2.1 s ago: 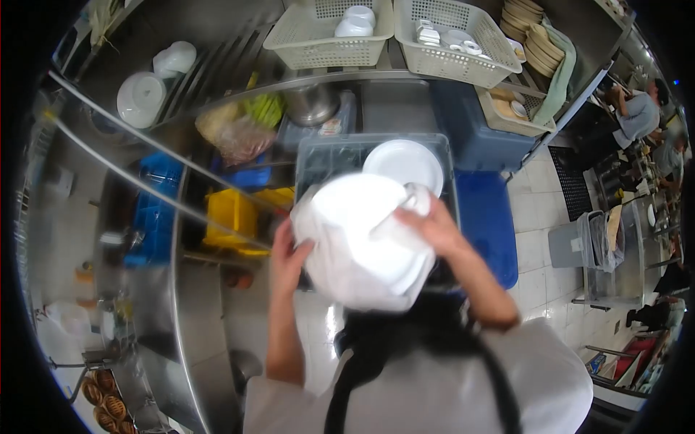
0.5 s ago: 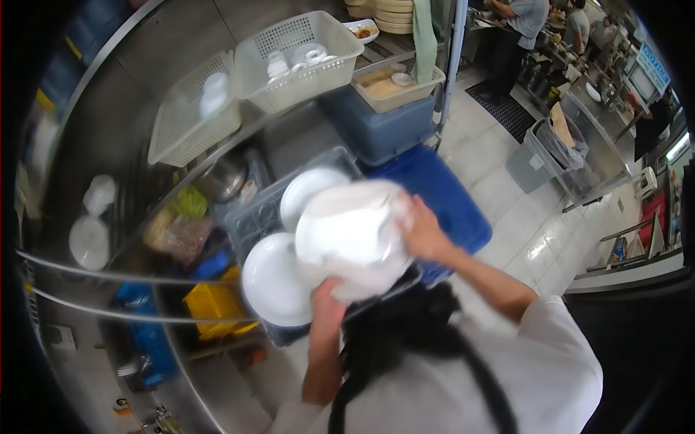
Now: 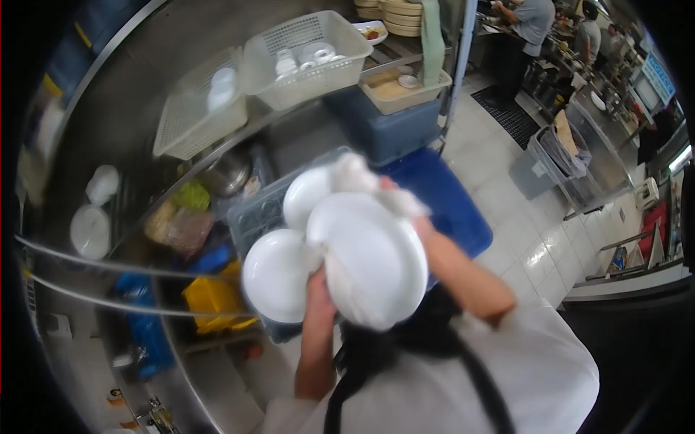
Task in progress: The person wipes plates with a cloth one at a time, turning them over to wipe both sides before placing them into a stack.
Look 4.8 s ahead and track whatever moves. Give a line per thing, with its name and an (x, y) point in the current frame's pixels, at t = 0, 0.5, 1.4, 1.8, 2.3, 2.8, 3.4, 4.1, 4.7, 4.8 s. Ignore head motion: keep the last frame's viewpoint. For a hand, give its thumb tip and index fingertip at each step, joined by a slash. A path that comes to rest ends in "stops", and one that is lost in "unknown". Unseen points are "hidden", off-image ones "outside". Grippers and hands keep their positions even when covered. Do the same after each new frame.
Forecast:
white cloth: (375, 193) (350, 297) (320, 274) (333, 289) (387, 217) (327, 280) (396, 183) (356, 252) (367, 184) (366, 294)
small stack of white plates: (367, 258) (366, 261) (348, 252) (350, 252) (329, 236) (340, 253) (346, 219) (369, 199) (369, 254) (359, 244)
left hand: (323, 262)/(334, 251) (310, 264)/(309, 251) (308, 252)/(318, 244) (317, 266)/(318, 255) (292, 243)/(304, 227) (309, 257)/(316, 244) (324, 258)/(330, 244) (309, 248)/(310, 236) (355, 275)/(349, 255) (348, 274)/(345, 251)
right hand: (394, 205)/(360, 212) (410, 273)/(401, 258) (405, 214)/(362, 216) (398, 282)/(381, 261) (400, 276)/(376, 257) (382, 233)/(345, 248) (380, 191)/(391, 174) (464, 173)/(467, 169) (383, 207)/(359, 225) (384, 219)/(355, 231)

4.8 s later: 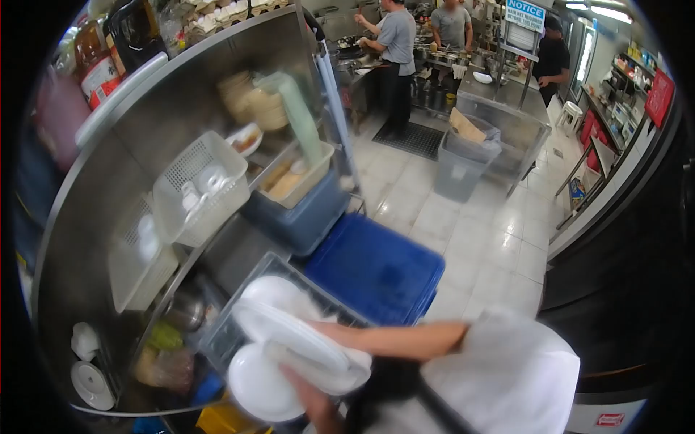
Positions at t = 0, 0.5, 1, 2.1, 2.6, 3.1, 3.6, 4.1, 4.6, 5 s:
white cloth: (320, 374) (328, 353) (327, 335) (319, 314) (305, 376) (312, 393) (328, 356) (311, 352) (298, 289) (336, 334)
small stack of white plates: (295, 339) (305, 321) (296, 324) (305, 326) (303, 344) (294, 352) (290, 325) (294, 309) (320, 345) (296, 325)
left hand: (297, 365)/(291, 347) (320, 366)/(315, 355) (302, 367)/(299, 358) (302, 356)/(299, 342) (281, 359)/(287, 346) (272, 374)/(277, 363) (295, 360)/(296, 348) (281, 366)/(280, 357) (310, 357)/(310, 343) (285, 367)/(290, 351)
right hand: (300, 314)/(288, 330) (304, 324)/(275, 302) (344, 344)/(322, 335) (313, 367)/(289, 350) (320, 334)/(302, 343) (326, 330)/(306, 342) (307, 307)/(301, 286) (358, 256)/(360, 244) (307, 297)/(294, 313) (312, 346)/(331, 360)

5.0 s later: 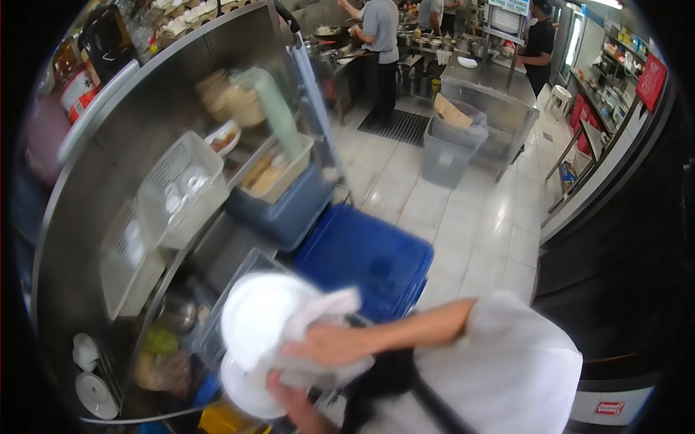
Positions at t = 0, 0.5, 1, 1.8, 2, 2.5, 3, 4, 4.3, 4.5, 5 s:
white cloth: (317, 331) (316, 325) (307, 331) (307, 363) (310, 367) (346, 384) (332, 355) (323, 372) (311, 384) (307, 386) (271, 390)
small stack of white plates: (277, 323) (299, 331) (309, 337) (304, 342) (299, 340) (297, 362) (299, 358) (274, 292) (255, 302) stops
left hand: (271, 365)/(276, 349) (296, 374)/(288, 356) (309, 376)/(303, 360) (307, 386)/(298, 372) (300, 384)/(295, 372) (274, 380)/(278, 362) (283, 375)/(295, 360) (328, 402)/(316, 396) (312, 428)/(305, 426) (302, 433)/(294, 432) (256, 407)/(237, 425)
right hand: (287, 345)/(311, 359) (291, 331)/(309, 332) (296, 358)/(298, 350) (276, 362)/(278, 343) (315, 364)/(304, 343) (318, 343)/(315, 355) (290, 338)/(274, 347) (282, 282)/(283, 274) (261, 293)/(264, 283) (261, 296)/(272, 284) (248, 358)/(246, 334)

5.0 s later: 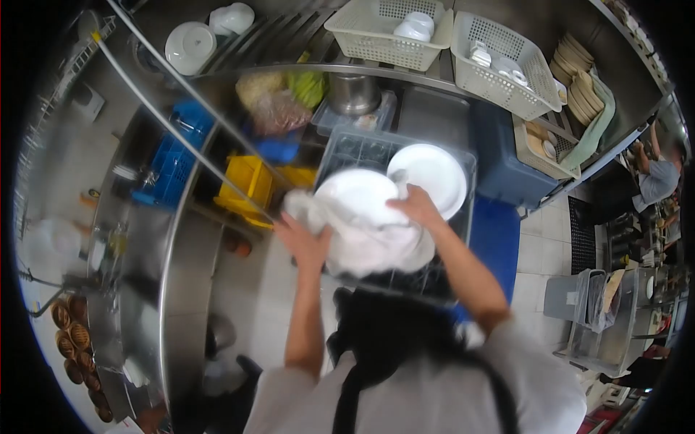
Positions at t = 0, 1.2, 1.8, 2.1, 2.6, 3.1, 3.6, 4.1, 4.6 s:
white cloth: (358, 239) (455, 260) (426, 284) (439, 254) (426, 273) (433, 285) (410, 300) (436, 287) (458, 270)
small stack of white plates: (362, 210) (447, 265) (422, 253) (437, 263) (421, 250) (422, 246) (429, 281) (427, 257) (444, 230)
left hand: (324, 228)/(287, 214) (417, 283)/(421, 263) (396, 285)/(397, 263) (408, 288)/(406, 255) (397, 284)/(400, 259) (384, 273)/(389, 252) (388, 253)/(388, 240) (385, 246)/(376, 220) (397, 228)/(401, 214)
right hand: (389, 203)/(407, 188) (426, 267)/(423, 245) (444, 267)/(441, 258) (403, 281)/(391, 261) (441, 261)/(443, 243) (502, 228)/(472, 225) (467, 232)/(436, 241) (482, 273)/(485, 251) (501, 256)/(502, 238)

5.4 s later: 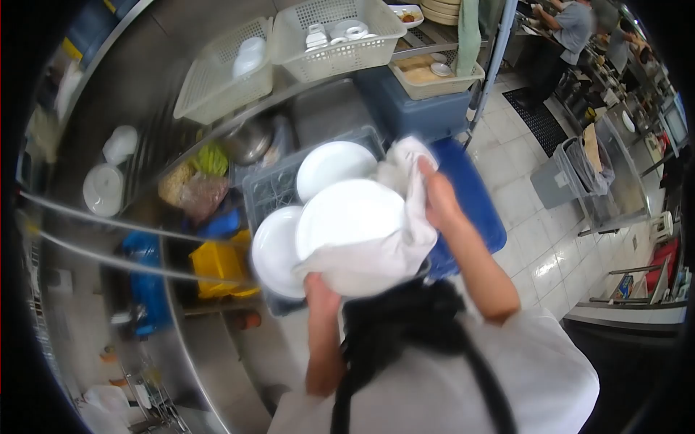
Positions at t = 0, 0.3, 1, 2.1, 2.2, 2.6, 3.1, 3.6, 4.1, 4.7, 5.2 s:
white cloth: (380, 255) (358, 283) (333, 276) (342, 269) (336, 275) (343, 289) (335, 290) (356, 276) (377, 294) (378, 273) (378, 279)
small stack of white plates: (356, 233) (348, 250) (352, 251) (342, 218) (341, 223) (355, 261) (347, 254) (371, 242) (377, 263) (364, 257) (360, 252)
left hand: (320, 260)/(324, 246) (307, 261)/(319, 246) (307, 256)/(320, 247) (291, 277)/(300, 260) (291, 275)/(300, 260) (319, 260)/(337, 248) (302, 264)/(294, 232) (310, 245)/(301, 234) (336, 277)/(336, 261) (350, 294)/(346, 273) (350, 291)/(345, 271)
right hand: (421, 160)/(401, 177) (402, 236)/(384, 241) (363, 227)/(340, 226) (443, 190)/(450, 176) (433, 192)/(435, 181) (365, 189)/(337, 213) (384, 251)/(380, 234) (403, 231)/(400, 218) (406, 202)/(410, 209) (365, 241)/(373, 224) (383, 238)/(386, 215)

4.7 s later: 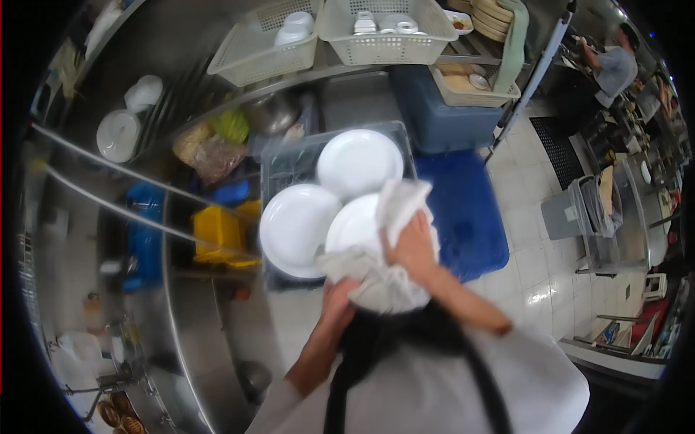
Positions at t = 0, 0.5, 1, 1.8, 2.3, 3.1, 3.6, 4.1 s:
white cloth: (389, 266) (387, 272) (372, 290) (360, 289) (378, 293) (368, 274) (368, 244) (358, 190)
small stack of white plates: (378, 247) (374, 242) (383, 242) (368, 245) (362, 222) (368, 219) (376, 216) (371, 223)
left hand: (356, 282)/(356, 261) (356, 279)/(354, 258) (344, 267)/(351, 255) (314, 250)/(321, 238) unknown
right hand: (382, 232)/(392, 216) (400, 232)/(406, 210) (433, 187)/(401, 202) (414, 269)/(403, 239) (434, 280)/(410, 254) (405, 198)/(404, 194) (358, 259)/(354, 247) (331, 250)/(347, 224)

